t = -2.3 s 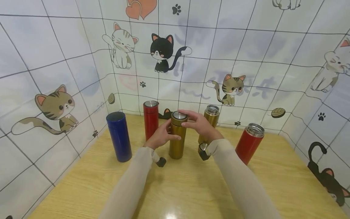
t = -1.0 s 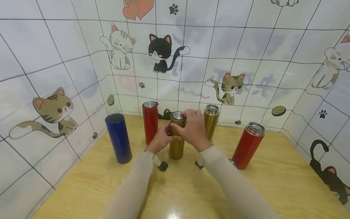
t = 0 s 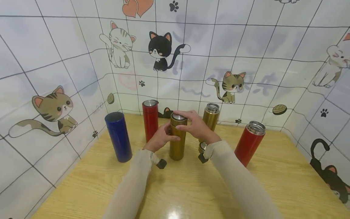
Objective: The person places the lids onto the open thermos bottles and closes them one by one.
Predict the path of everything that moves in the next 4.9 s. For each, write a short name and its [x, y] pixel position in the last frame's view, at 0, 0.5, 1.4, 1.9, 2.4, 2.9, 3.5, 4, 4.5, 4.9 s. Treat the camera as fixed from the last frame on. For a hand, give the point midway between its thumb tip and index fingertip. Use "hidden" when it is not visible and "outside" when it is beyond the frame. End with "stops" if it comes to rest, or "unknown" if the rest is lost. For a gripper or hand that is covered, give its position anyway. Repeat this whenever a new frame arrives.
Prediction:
gold thermos bottle: [177, 142] [178, 142] [177, 143] [177, 142] [177, 141] [178, 138] [177, 133] [177, 129] [176, 127] [175, 127]
gold lid with steel top: [179, 118] [179, 118] [179, 119] [179, 119] [179, 117] [179, 114] [178, 110] [177, 108] [175, 106] [175, 105]
left hand: [182, 130] [183, 130] [182, 130] [183, 130] [183, 128] [183, 125] [180, 119] [179, 118] [177, 116] [176, 116]
right hand: [177, 120] [176, 120] [177, 119] [176, 119] [177, 116] [180, 112] [186, 120] [194, 137] [200, 143] [204, 146]

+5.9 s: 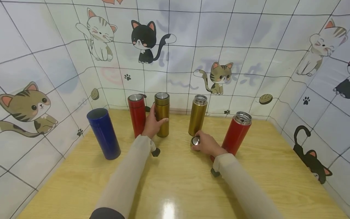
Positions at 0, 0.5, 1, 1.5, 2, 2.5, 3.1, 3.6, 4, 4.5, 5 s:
gold thermos bottle: [197, 115] [197, 115] [197, 115] [197, 115] [197, 115] [197, 113] [197, 115] [195, 121] [193, 122] [193, 124] [192, 127]
gold lid with steel top: [196, 142] [198, 136] [201, 131] [202, 128] [200, 127] [202, 128] [206, 128] [207, 123] [207, 117] [207, 108] [202, 105]
left hand: [164, 110] [163, 110] [173, 115] [186, 117] [191, 120] [195, 119] [199, 116] [198, 120] [198, 122] [199, 126] [199, 128]
right hand: [196, 142] [196, 136] [197, 129] [199, 126] [197, 125] [198, 125] [203, 124] [204, 119] [206, 113] [206, 103] [200, 100]

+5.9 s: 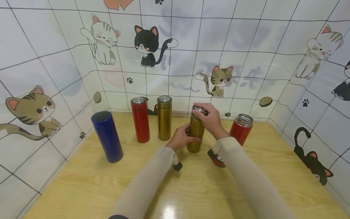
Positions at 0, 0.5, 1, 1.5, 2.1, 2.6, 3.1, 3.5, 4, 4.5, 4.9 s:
left hand: [200, 131] [201, 118] stops
right hand: [195, 107] [196, 108] [200, 108] [199, 109] [201, 111] [200, 111] [198, 111] [200, 112] [203, 112] [200, 112] [199, 112]

